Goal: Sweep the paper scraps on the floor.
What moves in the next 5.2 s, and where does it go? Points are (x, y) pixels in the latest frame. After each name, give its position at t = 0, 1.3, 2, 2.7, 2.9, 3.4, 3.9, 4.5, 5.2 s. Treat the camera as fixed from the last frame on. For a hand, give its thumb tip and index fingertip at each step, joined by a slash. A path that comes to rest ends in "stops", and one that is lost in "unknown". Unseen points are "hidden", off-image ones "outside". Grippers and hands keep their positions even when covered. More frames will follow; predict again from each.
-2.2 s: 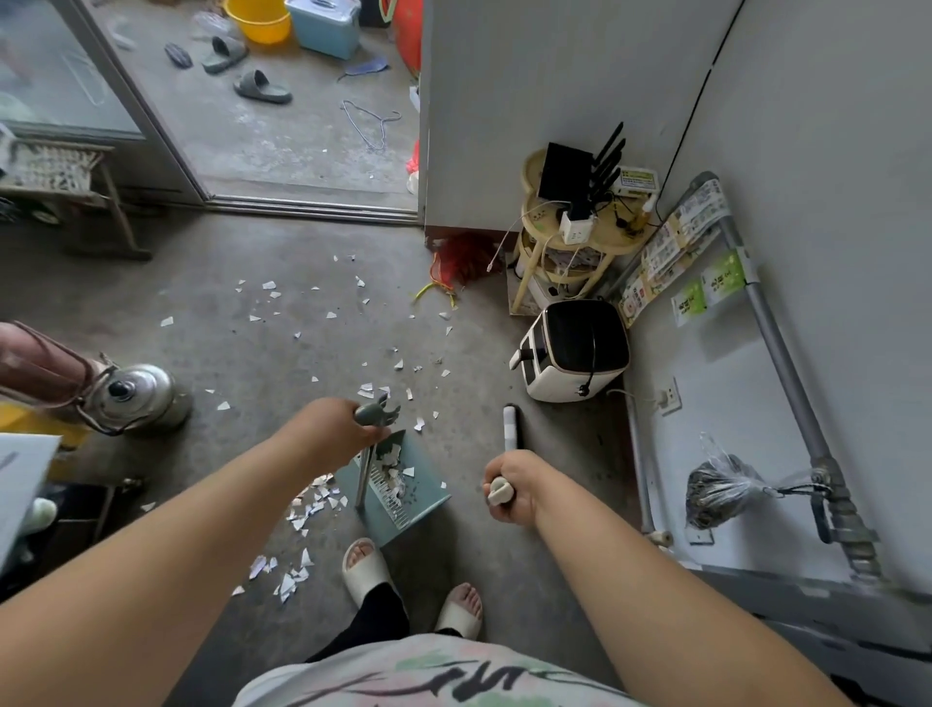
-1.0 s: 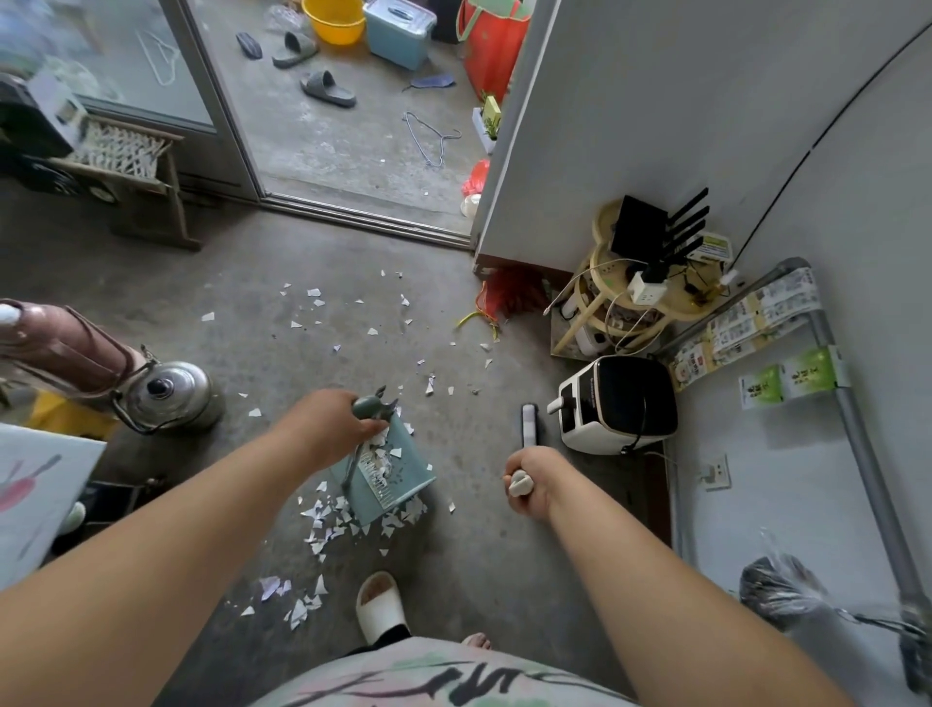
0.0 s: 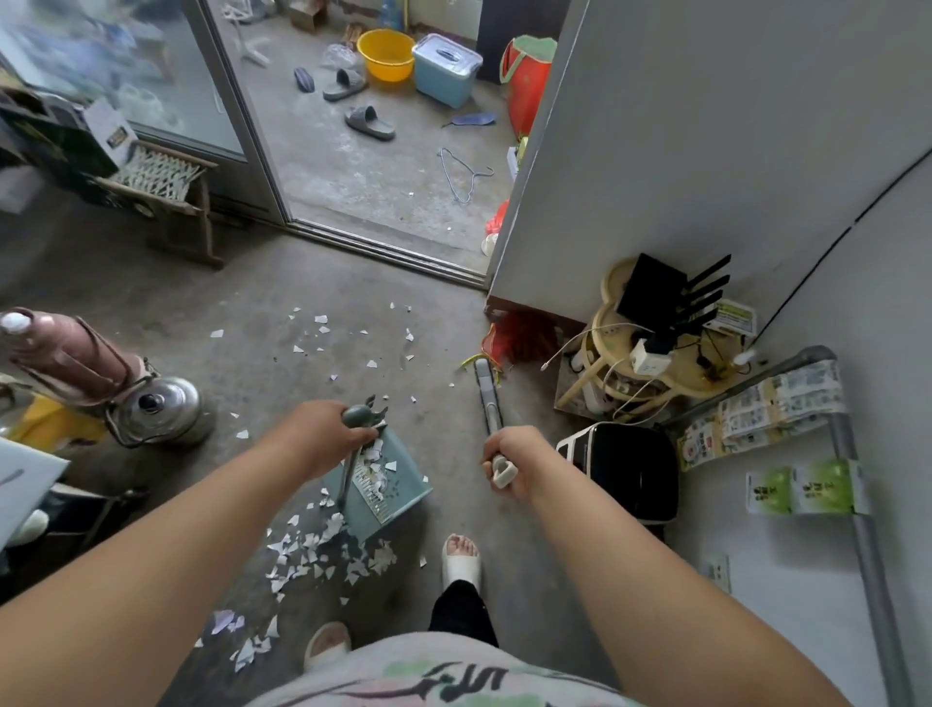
teal long-handled dustpan: (374, 478) (446, 434) (409, 479) outside outside outside outside outside outside
gray and white broom: (492, 413) (514, 352) (452, 387) (378, 560) (362, 607) outside outside (462, 686) (415, 548)
white paper scraps: (317, 548) (317, 548) (317, 548) (317, 548) (317, 548) outside outside (359, 706) outside
left hand: (376, 428)/(356, 432) (421, 399)/(407, 407) (370, 444)/(357, 467) (273, 669)/(256, 705) outside outside outside outside outside
right hand: (489, 462)/(491, 450) (517, 404)/(520, 388) (469, 393)/(476, 382) (402, 542)/(403, 533) (392, 593)/(392, 582) (388, 692)/(376, 691) (458, 646)/(459, 666) (492, 585)/(494, 599) (468, 543)/(461, 538)

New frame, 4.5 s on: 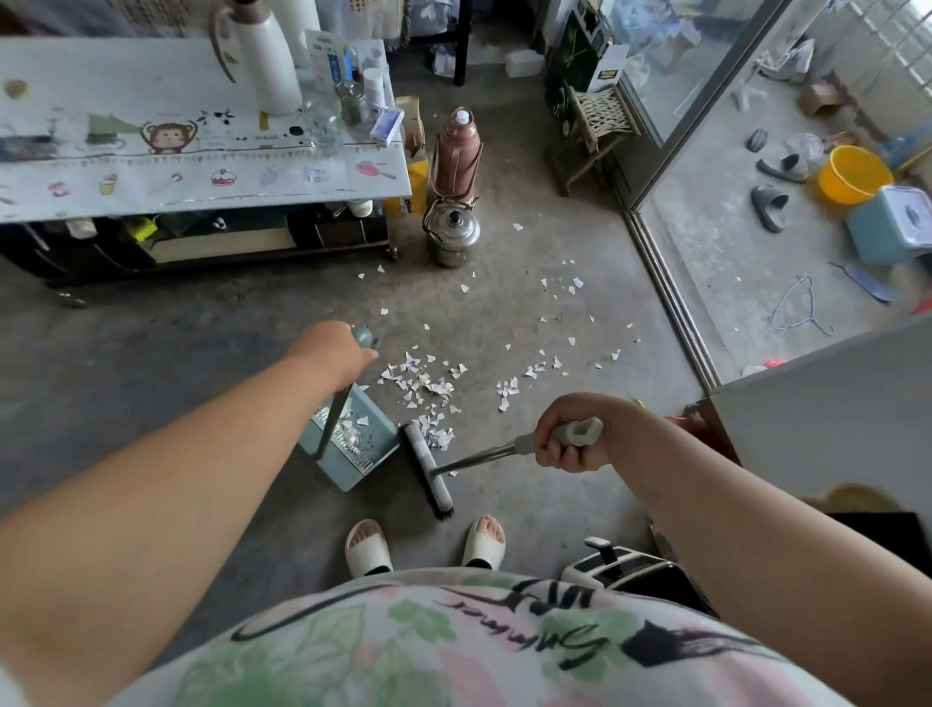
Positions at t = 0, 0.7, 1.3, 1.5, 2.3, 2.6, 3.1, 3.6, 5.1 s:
teal long-handled dustpan: (348, 433) (353, 430) (282, 428) (245, 431) (157, 400) (194, 404) (232, 413) (222, 417) (179, 411)
gray and white broom: (466, 462) (528, 380) (401, 373) (362, 373) (282, 399) (364, 371) (413, 358) (343, 414) (191, 315)
white paper scraps: (428, 391) (422, 372) (405, 366) (380, 369) (317, 361) (369, 346) (433, 332) (442, 334) hidden
left hand: (374, 348)/(343, 351) (356, 361)/(335, 371) (264, 363)/(239, 376) (212, 364)/(191, 387) (103, 368)/(91, 395) (138, 365)/(129, 396) (183, 369)/(178, 400) (176, 371)/(163, 397) (137, 386)/(136, 409)
right hand: (542, 448)/(535, 453) (553, 419)/(556, 408) (440, 396)/(442, 384) (403, 387)/(402, 374) (333, 372)/(329, 368) (400, 345)/(399, 336) (438, 362)/(437, 357) (397, 381)/(388, 386) (234, 307)/(240, 298)

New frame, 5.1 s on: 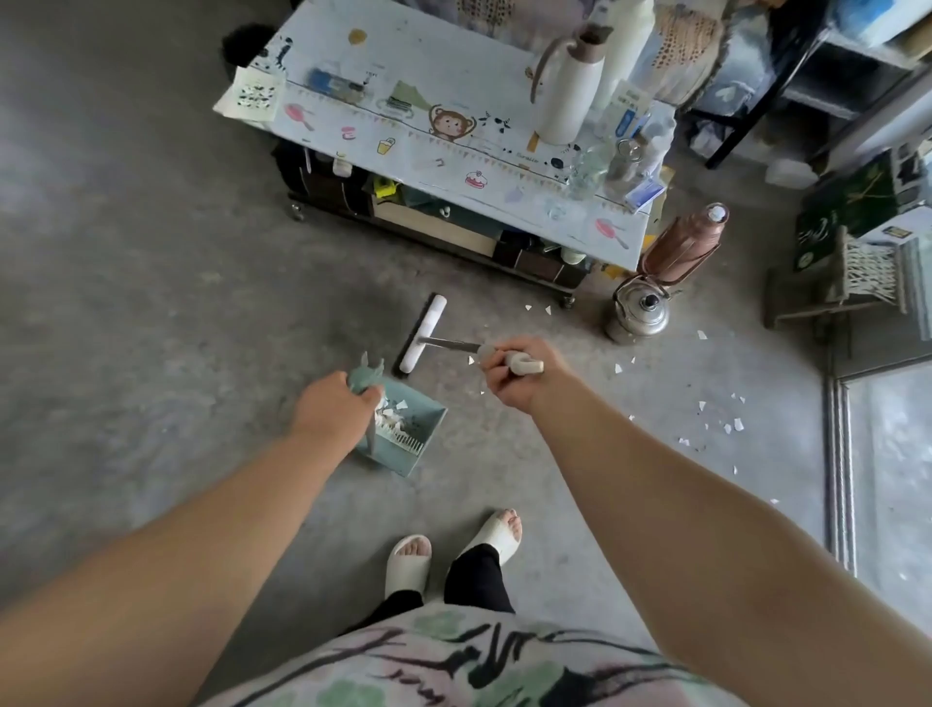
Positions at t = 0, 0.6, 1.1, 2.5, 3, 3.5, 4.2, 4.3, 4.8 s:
teal long-handled dustpan: (393, 423) (469, 395) (542, 368) (439, 248) (472, 234) (519, 252) (577, 293) (594, 297) (670, 330)
gray and white broom: (449, 344) (619, 379) (705, 395) (540, 237) (584, 266) (619, 275) (708, 332) (731, 347) (773, 352)
white paper scraps: hidden (651, 469) (686, 465) (677, 435) stops
left hand: (375, 385)/(361, 401) (451, 358)/(429, 373) (525, 319)/(502, 335) (433, 204)/(416, 216) (473, 193)/(457, 203) (528, 210)/(511, 219) (591, 249)/(572, 256) (606, 255)/(589, 261) (678, 291)/(661, 293)
right hand: (488, 357)/(495, 349) (658, 371)/(664, 364) (730, 367)/(752, 373) (573, 255)/(578, 251) (631, 279)/(639, 279) (643, 292)/(652, 301) (755, 357)/(761, 361) (767, 373)/(776, 374) (817, 396)/(811, 389)

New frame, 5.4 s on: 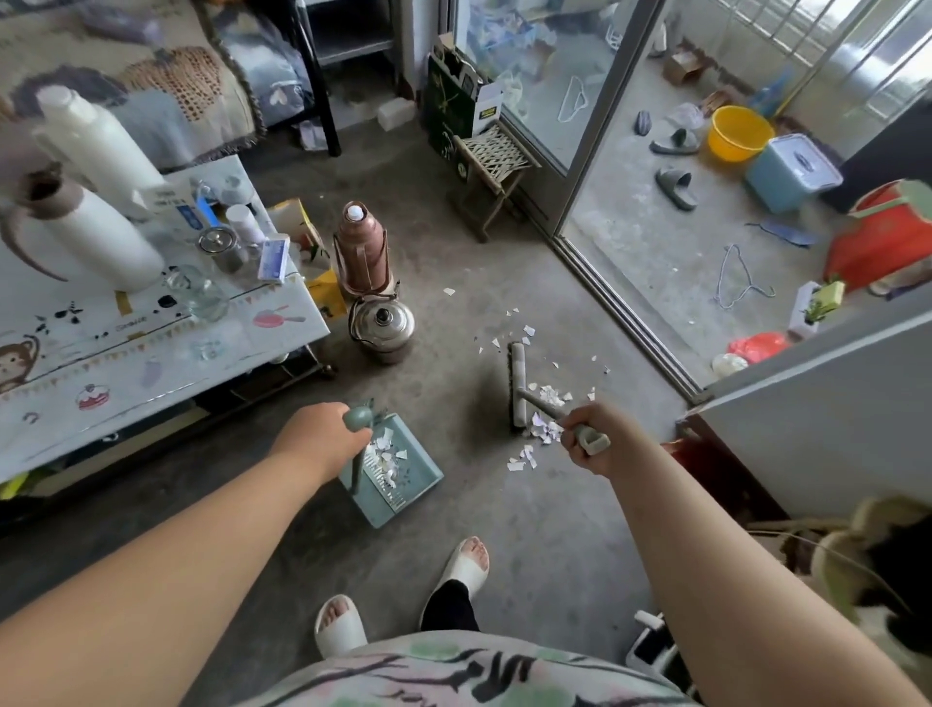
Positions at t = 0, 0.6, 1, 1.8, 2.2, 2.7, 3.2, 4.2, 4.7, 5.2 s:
teal long-handled dustpan: (387, 466) (457, 442) (485, 433) (450, 352) (424, 311) (421, 268) (437, 246) (470, 279) (497, 279) (533, 278)
gray and white broom: (534, 399) (563, 459) (601, 430) (541, 319) (503, 263) (459, 195) (439, 170) (572, 273) (605, 248) (673, 269)
white paper scraps: (542, 423) (588, 408) (605, 403) (556, 409) stops
left hand: (367, 427)/(352, 439) (445, 397)/(427, 403) (472, 388)/(456, 396) (445, 310)/(426, 314) (422, 276)/(403, 281) (417, 255)/(403, 263) (438, 249)/(421, 247) (470, 268)/(456, 263) (502, 266)/(487, 263) (538, 257)/(522, 254)
right hand: (562, 432)/(565, 425) (634, 451)/(631, 457) (637, 463)/(637, 456) (581, 350)/(580, 345) (534, 284)/(531, 279) (484, 213)/(487, 210) (468, 175)/(474, 182) (610, 286)/(622, 282) (636, 274)/(632, 269) (677, 316)/(679, 311)

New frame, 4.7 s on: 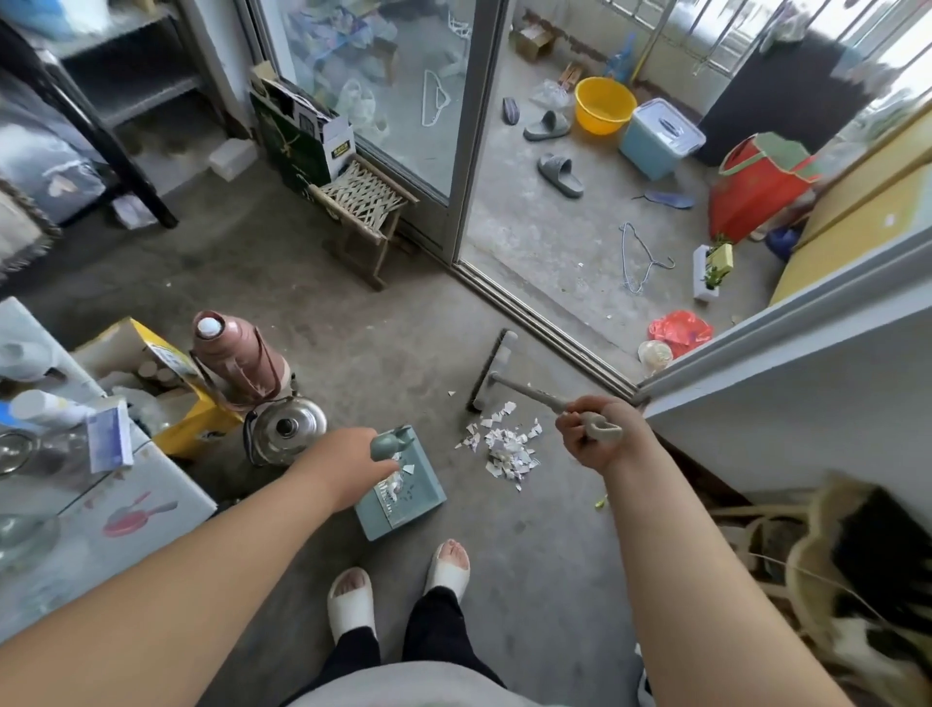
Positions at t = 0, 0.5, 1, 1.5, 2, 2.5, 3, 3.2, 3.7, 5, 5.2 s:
teal long-handled dustpan: (398, 483) (443, 448) (457, 439) (446, 464) (420, 479) (401, 485) (378, 477) (367, 473) (370, 477) (363, 496) (361, 496)
gray and white broom: (518, 386) (597, 372) (586, 413) (578, 447) (531, 490) (502, 445) (480, 393) (473, 380) (470, 424) (457, 478) (451, 461)
white paper scraps: (505, 448) (505, 448) (505, 448) (505, 448) (494, 450) (431, 429) (424, 421) (424, 421) (432, 436) (419, 463) (407, 460)
left hand: (399, 460)/(378, 464) (441, 416)/(420, 418) (455, 397)/(439, 401) (453, 417)/(440, 422) (417, 435)/(401, 442) (384, 448)/(367, 455) (350, 456)/(334, 461) (341, 452)/(326, 458) (350, 440)/(333, 451) (341, 460)/(328, 468) (341, 459)/(325, 466)
right hand: (562, 415)/(556, 408) (616, 431)/(617, 425) (603, 485)/(602, 474) (628, 540)/(616, 519) (531, 531)/(537, 519) (528, 486)/(528, 474) (505, 440)/(509, 437) (504, 434)/(507, 426) (547, 478)/(548, 466) (457, 525)/(465, 512) (473, 475)/(473, 471)

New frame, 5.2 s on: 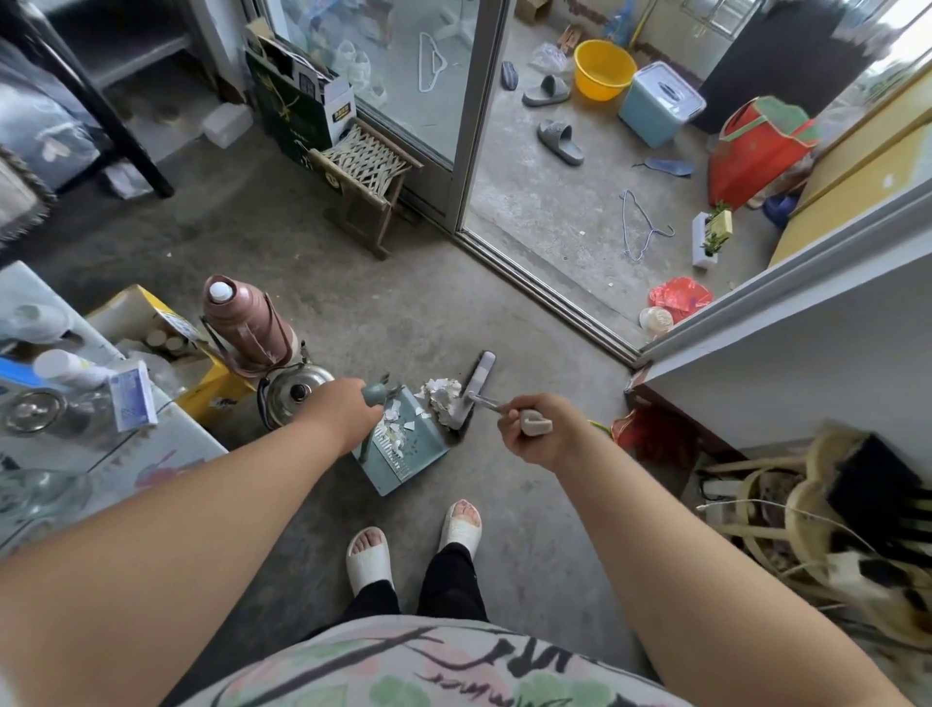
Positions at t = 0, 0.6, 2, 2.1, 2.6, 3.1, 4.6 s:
teal long-handled dustpan: (398, 437) (394, 429) (382, 436) (381, 437) (406, 444) (429, 460) (432, 526)
gray and white broom: (485, 401) (476, 392) (455, 396) (442, 411) (474, 395) (488, 450) (496, 424)
white paper scraps: (443, 399) (430, 390) (389, 433) (387, 434) (407, 439) (426, 453) (426, 516)
left hand: (377, 402)/(361, 409) (364, 400)/(351, 408) (361, 404)/(348, 411) (358, 407)/(346, 416) (396, 409)/(381, 418) (408, 433)/(389, 437) (399, 484)/(388, 497)
right hand: (506, 414)/(506, 409) (513, 464)/(516, 465) (494, 452)/(494, 446) (478, 469)/(478, 460) (540, 423)/(535, 420) (543, 488)/(536, 478) (536, 468)/(532, 459)

